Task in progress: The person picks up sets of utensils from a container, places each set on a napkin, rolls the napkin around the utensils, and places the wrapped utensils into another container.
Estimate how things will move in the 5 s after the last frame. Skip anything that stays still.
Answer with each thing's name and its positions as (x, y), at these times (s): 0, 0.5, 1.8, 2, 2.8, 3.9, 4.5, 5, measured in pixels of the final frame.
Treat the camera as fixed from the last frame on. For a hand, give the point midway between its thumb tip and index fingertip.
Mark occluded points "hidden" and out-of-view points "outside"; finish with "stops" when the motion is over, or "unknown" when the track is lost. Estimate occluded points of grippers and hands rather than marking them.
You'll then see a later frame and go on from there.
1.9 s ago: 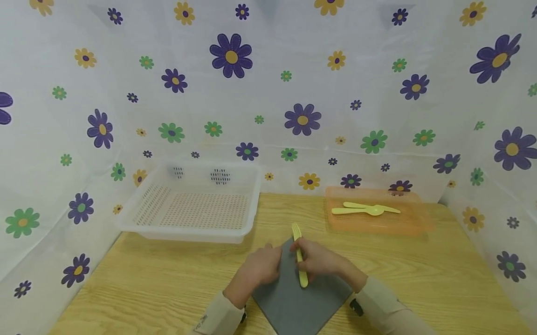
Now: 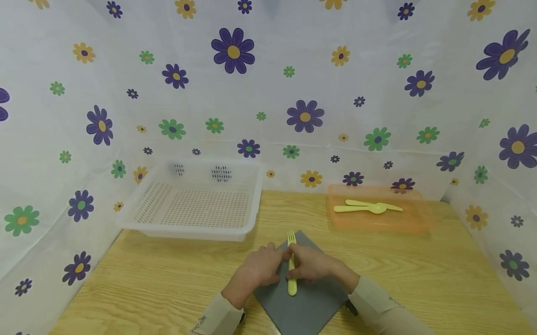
yellow plastic fork: (292, 263) (292, 263) (290, 264) (291, 264) (294, 263) (303, 268) (312, 285) (312, 285)
right hand: (276, 261) (280, 268) (280, 267) (277, 265) (276, 265) (285, 269) (291, 269) (296, 270)

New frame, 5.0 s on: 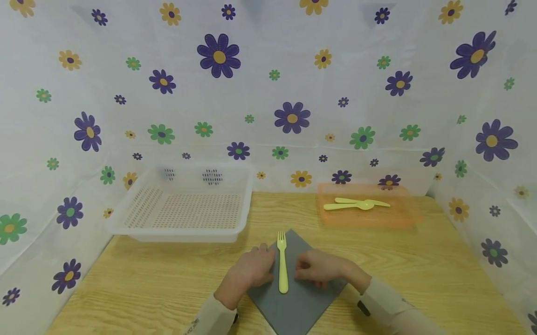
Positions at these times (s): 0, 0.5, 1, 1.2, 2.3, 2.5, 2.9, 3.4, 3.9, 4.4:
yellow plastic spoon: (350, 206) (350, 206) (350, 206) (350, 206) (350, 206) (350, 206) (345, 205) (343, 206) (339, 208) (338, 211)
left hand: (264, 261) (278, 250) (297, 234) (304, 228) (311, 215) stops
right hand: (287, 268) (295, 263) (312, 238) (319, 229) (333, 203) (333, 204) (330, 204) (326, 204) (327, 207) (326, 210)

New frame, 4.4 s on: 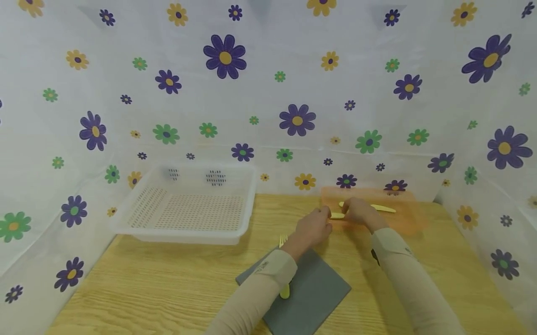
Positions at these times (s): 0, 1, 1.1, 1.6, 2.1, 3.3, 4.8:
yellow plastic spoon: (343, 216) (344, 206) (344, 205) (346, 203) (347, 204) (340, 206) (305, 232)
left hand: (317, 218) (317, 218) (317, 218) (317, 218) (318, 218) (311, 218) (287, 230)
right hand: (330, 214) (333, 206) (333, 205) (334, 202) (334, 197) (327, 204) (293, 229)

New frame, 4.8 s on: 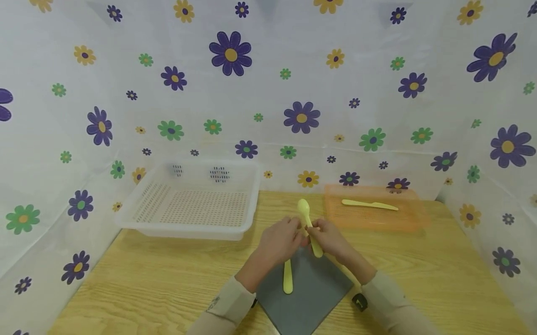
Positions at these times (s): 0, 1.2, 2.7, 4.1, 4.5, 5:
yellow plastic spoon: (310, 228) (302, 253) (303, 255) (299, 258) stops
left hand: (291, 227) (271, 248) (270, 256) stops
right hand: (296, 226) (290, 252) (292, 252) (283, 246) (283, 249) (284, 253)

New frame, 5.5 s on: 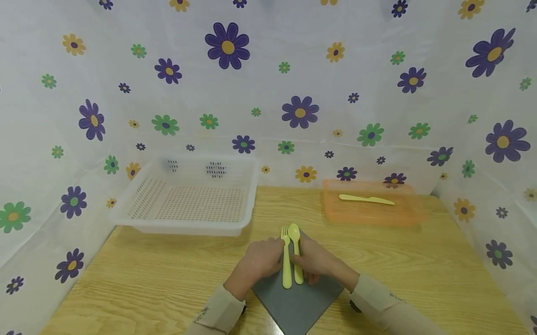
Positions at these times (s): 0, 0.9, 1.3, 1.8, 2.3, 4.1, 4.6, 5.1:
left hand: (272, 251) (280, 255) (283, 249) (298, 228) (307, 208) (318, 205) stops
right hand: (282, 247) (294, 250) (298, 250) (317, 226) (337, 201) unknown

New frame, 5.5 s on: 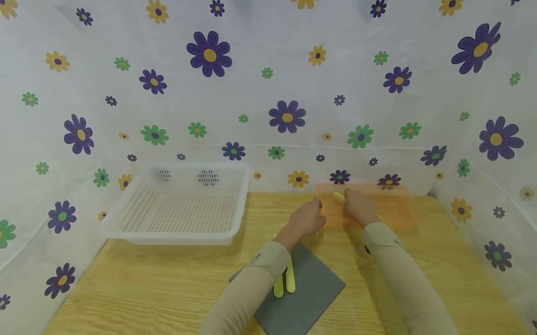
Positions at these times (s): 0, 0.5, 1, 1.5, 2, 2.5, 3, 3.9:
yellow plastic knife: (357, 207) (355, 200) (352, 195) (352, 193) (345, 193) (337, 195) (324, 204) (305, 230)
left hand: (310, 209) (310, 209) (311, 209) (311, 209) (308, 210) (306, 212) (301, 217) (273, 243)
right hand: (334, 200) (327, 194) (329, 196) (325, 200) (318, 197) (317, 199) (309, 205) (294, 229)

